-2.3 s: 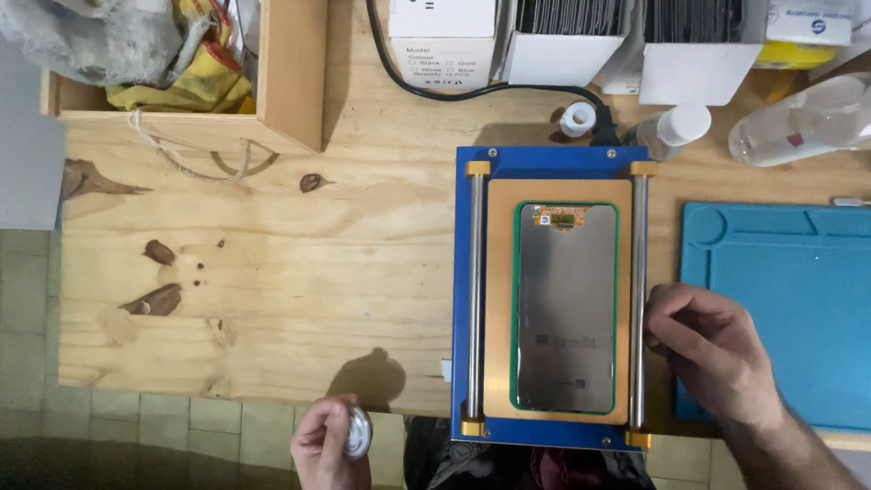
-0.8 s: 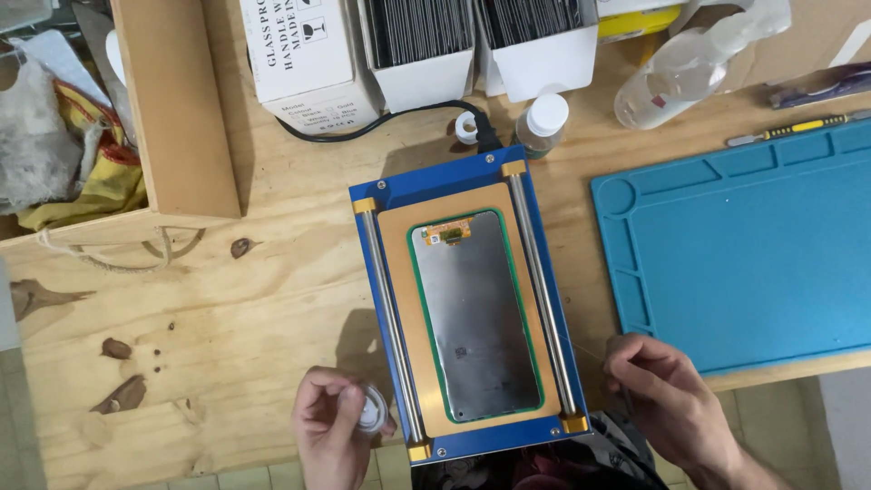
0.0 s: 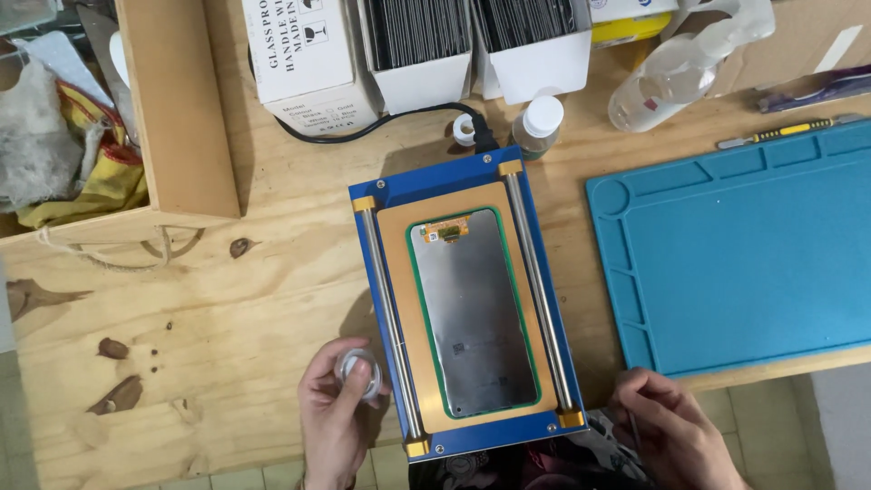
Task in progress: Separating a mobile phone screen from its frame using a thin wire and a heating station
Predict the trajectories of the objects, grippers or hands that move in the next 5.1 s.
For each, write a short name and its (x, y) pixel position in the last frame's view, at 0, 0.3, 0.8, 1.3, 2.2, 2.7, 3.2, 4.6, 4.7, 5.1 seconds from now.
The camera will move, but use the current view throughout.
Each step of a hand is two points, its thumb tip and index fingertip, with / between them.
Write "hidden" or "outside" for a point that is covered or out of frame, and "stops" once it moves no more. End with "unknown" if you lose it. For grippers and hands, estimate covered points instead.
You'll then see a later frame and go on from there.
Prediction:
small white wire spool: (359, 373) (361, 374) (368, 398) (363, 429) (332, 450) (309, 485) (355, 477) (329, 440) (332, 440) (347, 440)
left hand: (366, 366)/(364, 343) (360, 357)/(367, 355) (369, 369)/(365, 375) (364, 397)/(364, 404) (325, 423)/(327, 427) (303, 454)/(304, 465) (348, 446)/(351, 454) (315, 433)/(298, 450) (314, 434)/(287, 417) (340, 436)/(324, 421)
right hand: (627, 394)/(630, 412) (623, 399)/(628, 417) (661, 354)/(662, 364) (646, 317)/(647, 330) (607, 305)/(609, 318) (619, 298)/(619, 310) (600, 291)/(603, 304) (563, 305)/(562, 316) (567, 308)/(566, 321) (585, 320)/(582, 333)

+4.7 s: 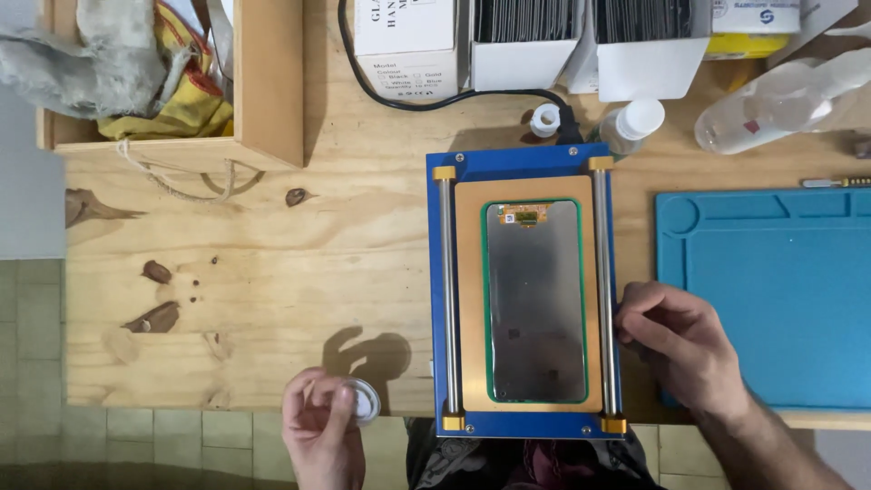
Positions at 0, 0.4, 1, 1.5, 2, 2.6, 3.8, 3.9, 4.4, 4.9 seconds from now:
small white wire spool: (361, 402) (377, 405) (398, 405) (415, 396) (425, 389) (419, 414) (397, 438) (397, 439) (394, 437) (382, 420)
left hand: (345, 393)/(321, 371) (371, 399)/(357, 382) (396, 395)/(384, 364) (407, 378)/(406, 364) (425, 365)/(425, 354) (419, 387)/(419, 379) (393, 413)/(391, 409) (395, 418)/(388, 410) (389, 416)/(386, 409) (376, 401)/(381, 390)
right hand: (630, 318)/(626, 331) (644, 334)/(639, 345) (657, 370)/(654, 380) (655, 394)/(656, 410) (669, 403)/(669, 413) (674, 371)/(676, 383) (639, 320)/(637, 328) (639, 319)/(636, 328) (627, 314)/(629, 331) (637, 330)/(636, 349)

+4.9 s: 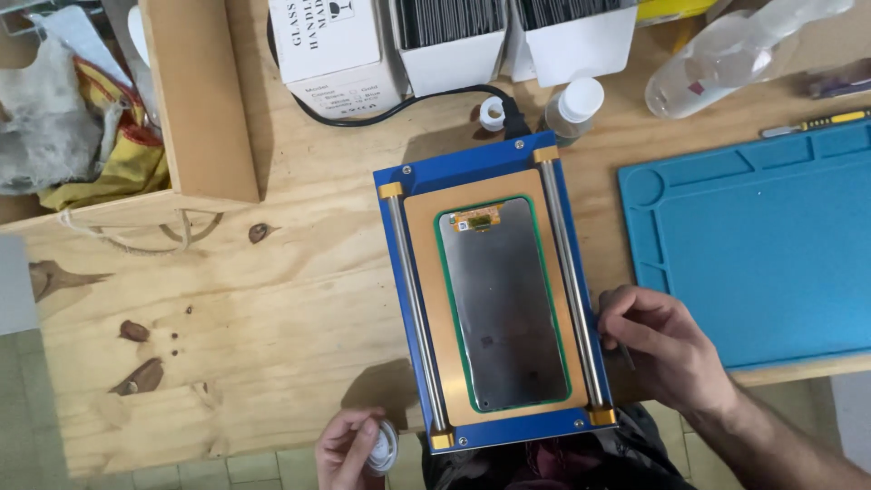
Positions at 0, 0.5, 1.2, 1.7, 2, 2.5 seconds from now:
small white wire spool: (381, 445) (392, 431) (398, 410) (402, 408) (401, 416) (395, 442)
thin metal rod wire handle: (626, 354) (636, 390) (642, 413) (669, 406) (674, 393) (660, 366)
left hand: (373, 427)/(376, 415) (384, 411)/(390, 399) (395, 392)/(403, 377) (396, 377)/(402, 373) (396, 388)/(403, 381) (389, 411)/(396, 404)
right hand: (611, 320)/(615, 339) (624, 355)/(629, 372) (631, 379)/(634, 393) (659, 370)/(663, 384) (662, 356)/(670, 370) (656, 329)/(654, 345)

